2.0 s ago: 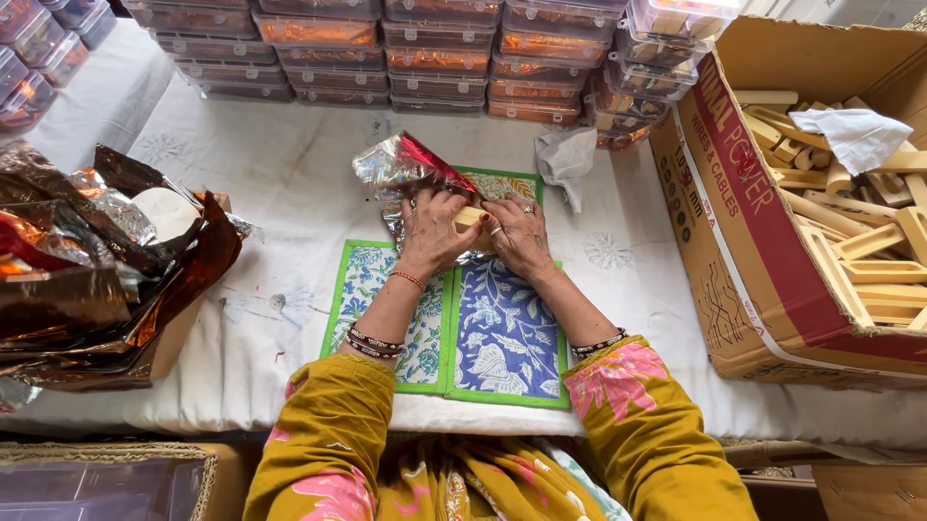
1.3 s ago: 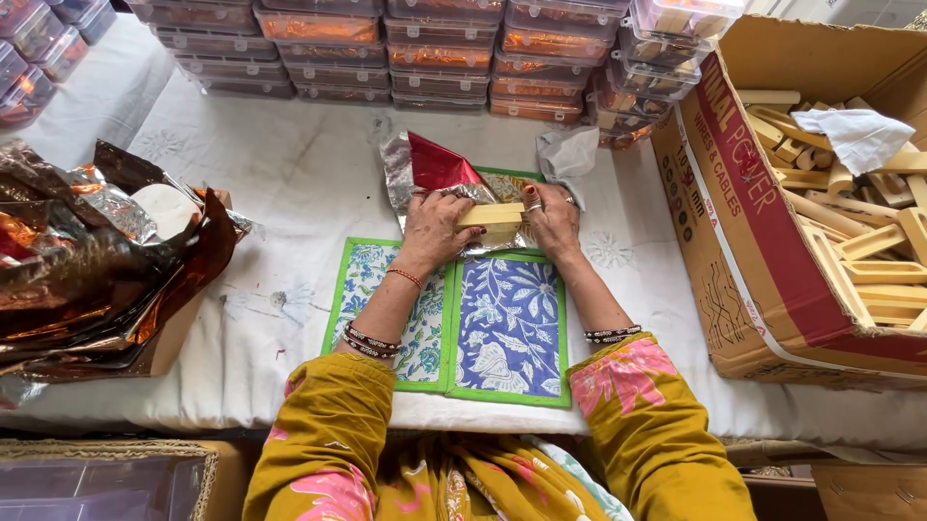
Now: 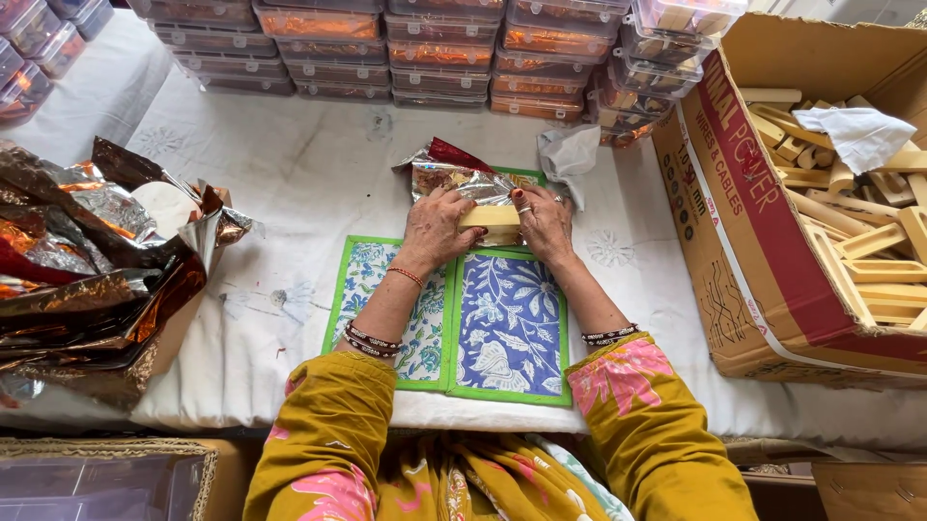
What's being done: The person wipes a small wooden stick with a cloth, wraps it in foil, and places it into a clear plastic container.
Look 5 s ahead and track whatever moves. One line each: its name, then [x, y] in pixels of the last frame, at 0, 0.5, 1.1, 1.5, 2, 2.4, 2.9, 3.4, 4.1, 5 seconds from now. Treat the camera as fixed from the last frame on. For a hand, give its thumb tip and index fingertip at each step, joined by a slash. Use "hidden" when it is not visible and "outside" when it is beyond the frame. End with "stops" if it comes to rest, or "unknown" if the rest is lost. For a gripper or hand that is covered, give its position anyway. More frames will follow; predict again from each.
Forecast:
pale wooden stick block: [487, 219] [490, 220] [474, 226] [472, 219] [478, 218] [493, 220] [492, 214] [490, 211] [488, 210] [504, 211]
red and silver foil sheet: [458, 177] [465, 164] [458, 156] [460, 160] [458, 165] [462, 161] [460, 161] [463, 167] [462, 161] [463, 186]
left hand: [485, 235]/[474, 208] [490, 228]/[484, 197] [448, 178]/[460, 174] [462, 202]/[462, 179] [468, 227]/[468, 208] [481, 251]/[473, 216] [474, 235]/[474, 225] [460, 220]/[465, 209] [466, 218]/[467, 209] [459, 212]/[460, 200]
right hand: [515, 192]/[512, 196] [533, 185]/[528, 184] [500, 216]/[500, 197] [488, 236]/[482, 201] [498, 216]/[492, 196] [547, 178]/[526, 178] [517, 194]/[506, 196] [517, 192]/[511, 189] [493, 232]/[496, 198] [475, 247]/[467, 222]

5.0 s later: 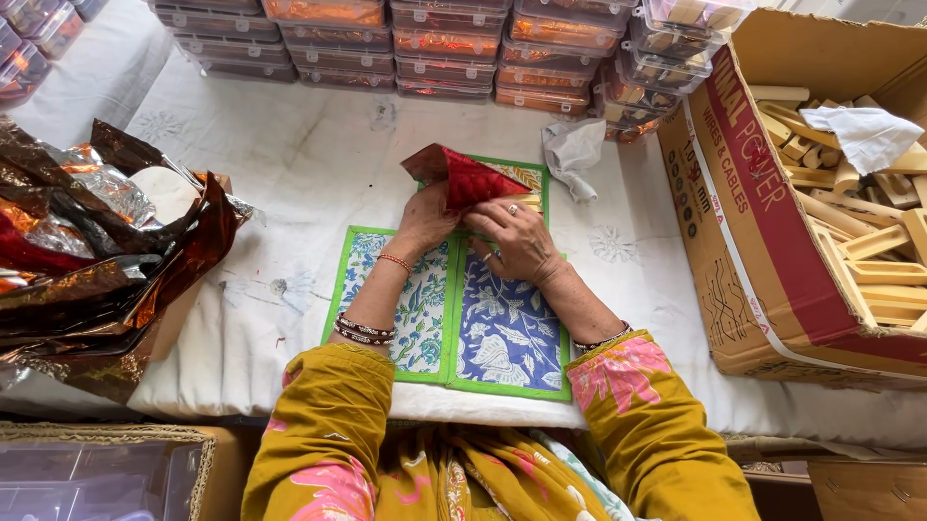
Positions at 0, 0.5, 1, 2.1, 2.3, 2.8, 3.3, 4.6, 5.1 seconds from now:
right hand: [477, 241]/[470, 215] [501, 218]/[499, 193] [504, 199]/[505, 199] [525, 184]/[523, 175] [517, 193]/[518, 184] [510, 201]/[506, 193] [514, 194]/[514, 184] [510, 202]/[501, 191] [509, 196]/[504, 187]

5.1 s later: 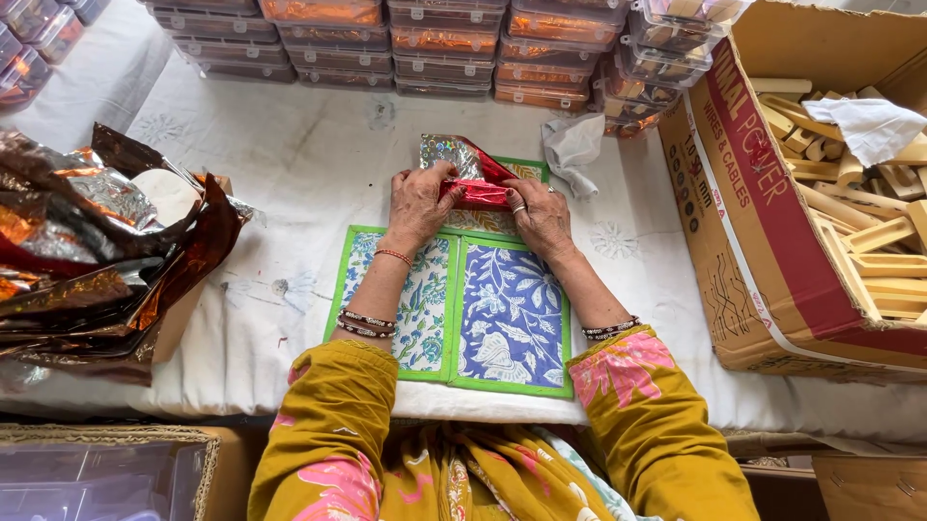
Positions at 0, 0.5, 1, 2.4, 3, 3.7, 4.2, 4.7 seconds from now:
red and silver foil sheet: [471, 177] [476, 186] [478, 195] [480, 195] [485, 199] [484, 197] [479, 196] [478, 204]
left hand: [462, 190]/[455, 180] [459, 205]/[455, 183] [460, 198]/[453, 193] [459, 204]/[458, 187] [458, 215]/[458, 191] [457, 213]/[455, 193] [454, 213]/[457, 191] [451, 205]/[454, 191]
right hand: [509, 192]/[505, 183] [507, 201]/[507, 183] [508, 199]/[510, 194] [505, 203]/[502, 192] [531, 178]/[535, 170] [521, 185]/[529, 176] [505, 197]/[512, 185] [501, 209]/[501, 192]

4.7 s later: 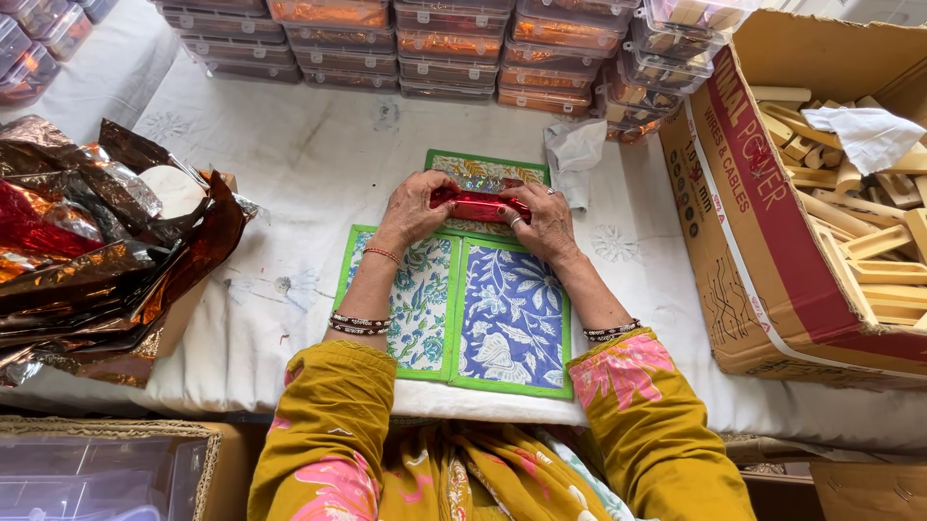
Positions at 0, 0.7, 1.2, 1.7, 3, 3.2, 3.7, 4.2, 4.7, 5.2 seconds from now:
right hand: [503, 211]/[503, 194] [514, 192]/[512, 190] [508, 208]/[507, 192] [510, 200]/[511, 200] [505, 208]/[505, 194] [505, 223]/[504, 194] [511, 205]/[510, 191] [505, 217]/[507, 180] [507, 216]/[507, 199] [523, 205]/[524, 175]

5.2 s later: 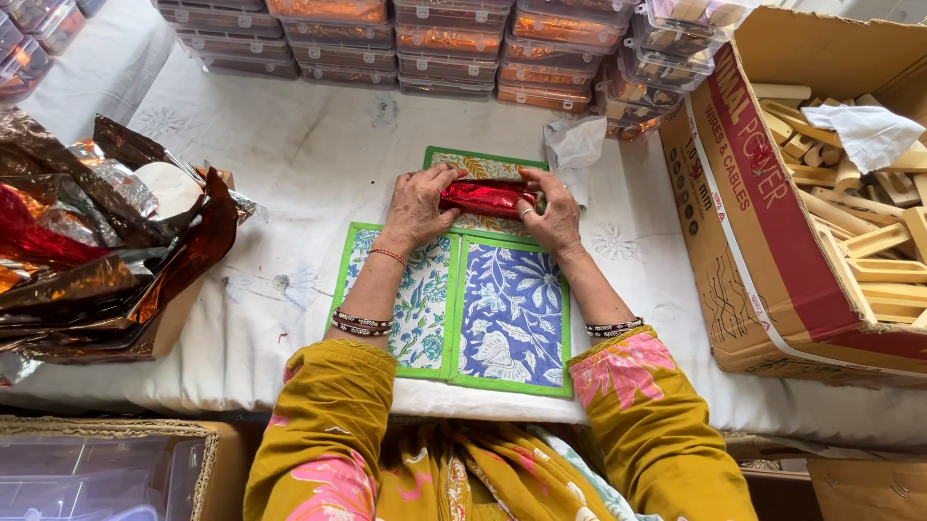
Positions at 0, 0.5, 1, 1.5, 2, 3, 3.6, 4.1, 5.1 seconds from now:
red and silver foil sheet: [485, 197] [491, 200] [486, 199] [486, 202] [490, 202] [615, 153] [643, 169] [645, 164] [650, 179]
right hand: [523, 203]/[525, 173] [539, 186]/[536, 175] [516, 200]/[517, 179] [530, 197]/[523, 189] [522, 204]/[520, 195] [629, 193]/[645, 179] [647, 210]/[662, 197] [652, 192]/[659, 189] [771, 187]/[785, 162]

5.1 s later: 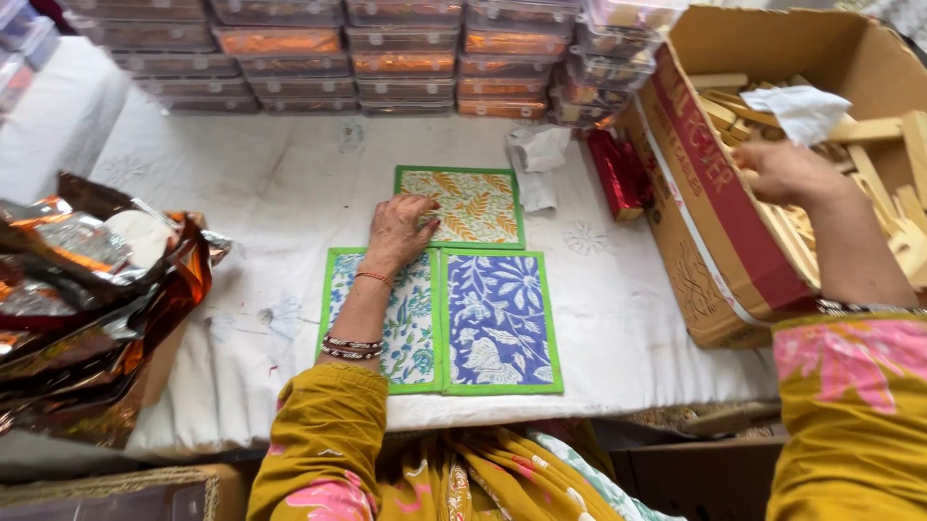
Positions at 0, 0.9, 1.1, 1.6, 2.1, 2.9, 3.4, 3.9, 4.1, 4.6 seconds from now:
clear plastic container: hidden outside outside outside outside [248, 440] [392, 263] [446, 206] [442, 206] [440, 211]
left hand: [436, 223]/[436, 208] [440, 224]/[439, 212] [440, 238]/[438, 225] [257, 403]/[251, 356] outside unknown
right hand: [724, 174]/[735, 150] [714, 190]/[725, 176] [713, 188]/[727, 166] [740, 159]/[743, 128] [726, 141]/[719, 125] [479, 239]/[477, 232] [484, 233]/[484, 228] stops

